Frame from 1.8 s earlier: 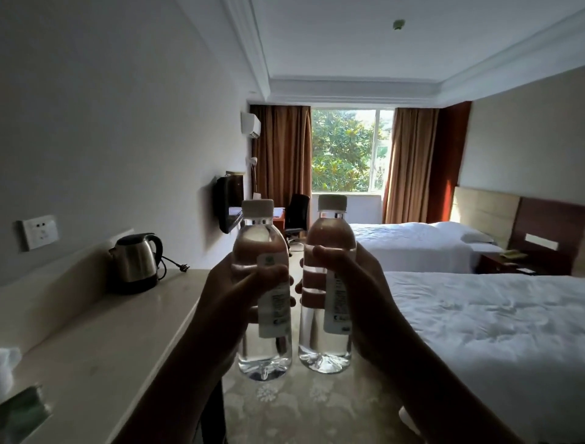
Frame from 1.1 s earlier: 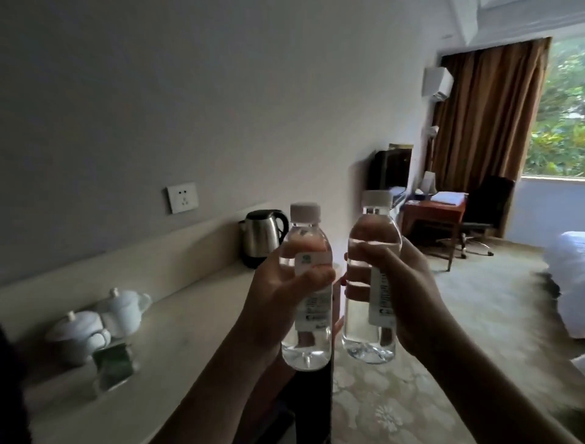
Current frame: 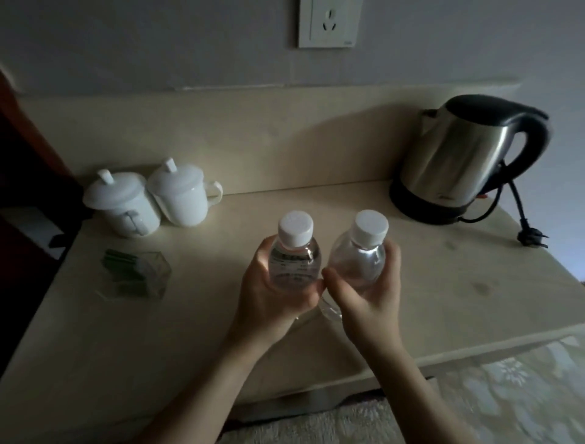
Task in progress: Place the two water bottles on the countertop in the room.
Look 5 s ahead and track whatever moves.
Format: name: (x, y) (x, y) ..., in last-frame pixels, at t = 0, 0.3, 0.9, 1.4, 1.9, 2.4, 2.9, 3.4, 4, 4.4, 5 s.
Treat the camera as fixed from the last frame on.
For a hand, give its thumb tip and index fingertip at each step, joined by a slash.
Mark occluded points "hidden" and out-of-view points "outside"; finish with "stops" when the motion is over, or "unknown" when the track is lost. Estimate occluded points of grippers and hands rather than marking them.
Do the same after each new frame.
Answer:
clear water bottle with white cap: (294, 265) (292, 267) (303, 215) (300, 191) (298, 164) (298, 158) (297, 159) (297, 159) hidden hidden hidden
clear water bottle with white cap: (355, 265) (350, 267) (347, 200) (337, 190) (327, 165) (323, 161) (321, 166) (321, 166) hidden hidden hidden
left hand: (323, 286)/(301, 252) (317, 299)/(285, 260) (321, 253)/(282, 224) (309, 230)/(294, 209) (296, 205)/(283, 186) (303, 194)/(286, 176) (302, 202)/(275, 179) outside unknown
right hand: (327, 273)/(359, 235) (332, 308)/(344, 261) (328, 227)/(353, 214) (327, 223)/(349, 211) (314, 191)/(342, 192) (316, 189)/(336, 184) (314, 195)/(340, 189) outside unknown

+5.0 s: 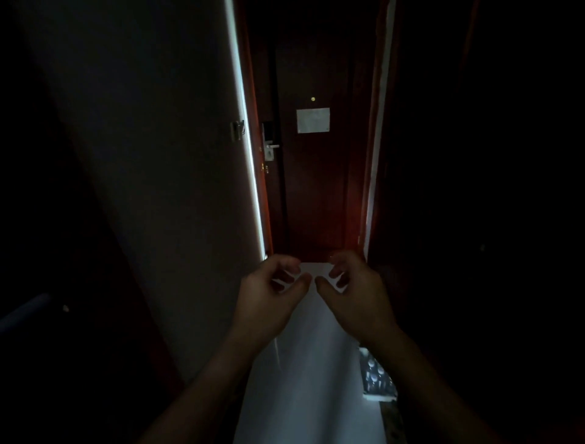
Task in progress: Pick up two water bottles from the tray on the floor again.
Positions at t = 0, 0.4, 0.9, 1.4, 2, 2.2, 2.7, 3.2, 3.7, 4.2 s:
clear water bottle with white cap: hidden hidden hidden hidden (371, 365) (371, 365) (371, 365) (371, 365) (369, 372) (374, 353)
clear water bottle with white cap: hidden hidden hidden hidden (374, 376) (374, 376) (374, 376) (374, 376) (373, 383) (379, 364)
left hand: (306, 275)/(302, 268) (291, 204)/(289, 198) (314, 182)/(313, 175) (350, 163)/(351, 157) (401, 180)/(407, 177) (403, 192)/(410, 192) (399, 265)/(405, 263) (368, 348)/(377, 346) (367, 375)/(376, 370) (373, 357)/(381, 353)
right hand: (316, 279)/(327, 263) (298, 209)/(304, 202) (318, 184)/(324, 180) (355, 163)/(362, 162) (404, 187)/(417, 188) (408, 204)/(420, 206) (404, 269)/(412, 277) (374, 349)/(382, 358) (369, 377)/(378, 385) (372, 357)/(381, 363)

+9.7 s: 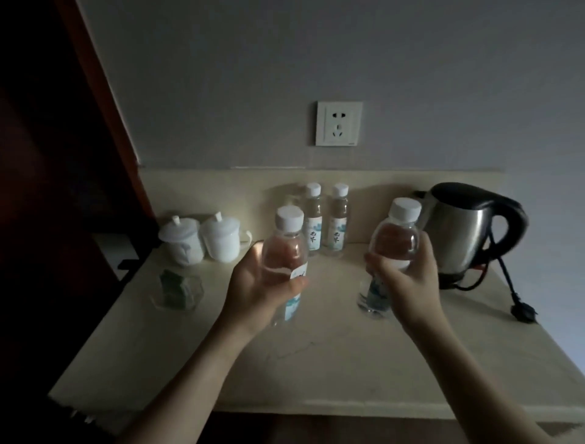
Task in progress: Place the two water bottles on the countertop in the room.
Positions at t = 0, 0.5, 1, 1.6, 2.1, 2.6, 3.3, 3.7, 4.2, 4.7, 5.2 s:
clear water bottle with white cap: (285, 265) (279, 277) (272, 266) (285, 224) (284, 222) (294, 213) hidden hidden hidden hidden hidden
clear water bottle with white cap: (390, 258) (353, 269) (361, 264) (364, 221) (363, 219) (367, 213) hidden hidden hidden hidden hidden
left hand: (303, 283)/(290, 256) (289, 289)/(284, 270) (289, 292)/(265, 271) (291, 248)/(281, 237) (288, 248)/(282, 234) (273, 216)/(267, 206) unknown
right hand: (367, 261)/(386, 240) (334, 273)/(354, 256) (341, 292)/(357, 277) (351, 244)/(365, 236) (350, 240)/(364, 232) (314, 223)/(324, 212) outside unknown

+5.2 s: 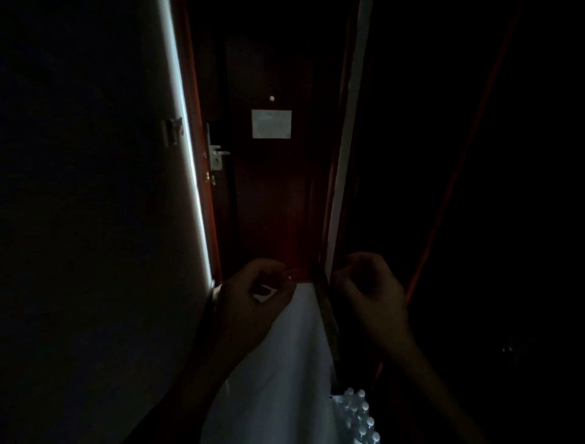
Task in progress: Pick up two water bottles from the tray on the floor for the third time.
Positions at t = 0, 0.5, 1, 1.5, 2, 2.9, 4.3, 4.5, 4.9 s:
clear water bottle with white cap: hidden hidden hidden (358, 383) (358, 383) (353, 411) (410, 173) (415, 141) (454, 151)
clear water bottle with white cap: hidden hidden hidden (366, 394) (366, 394) (359, 428) (432, 181) (433, 151) (462, 160)
left hand: (291, 284)/(287, 268) (317, 210)/(313, 199) (375, 192)/(378, 186) (402, 233)/(407, 230) (378, 335)/(384, 328) (351, 421)/(356, 409) (418, 175)/(432, 174) (428, 139)/(437, 134) (473, 145)/(489, 141)
right hand: (333, 274)/(343, 258) (333, 201)/(339, 192) (389, 201)/(398, 193) (421, 255)/(431, 253) (391, 348)/(401, 349) (350, 427)/(363, 430) (439, 184)/(461, 176) (444, 154)/(460, 140) (482, 164)/(508, 148)

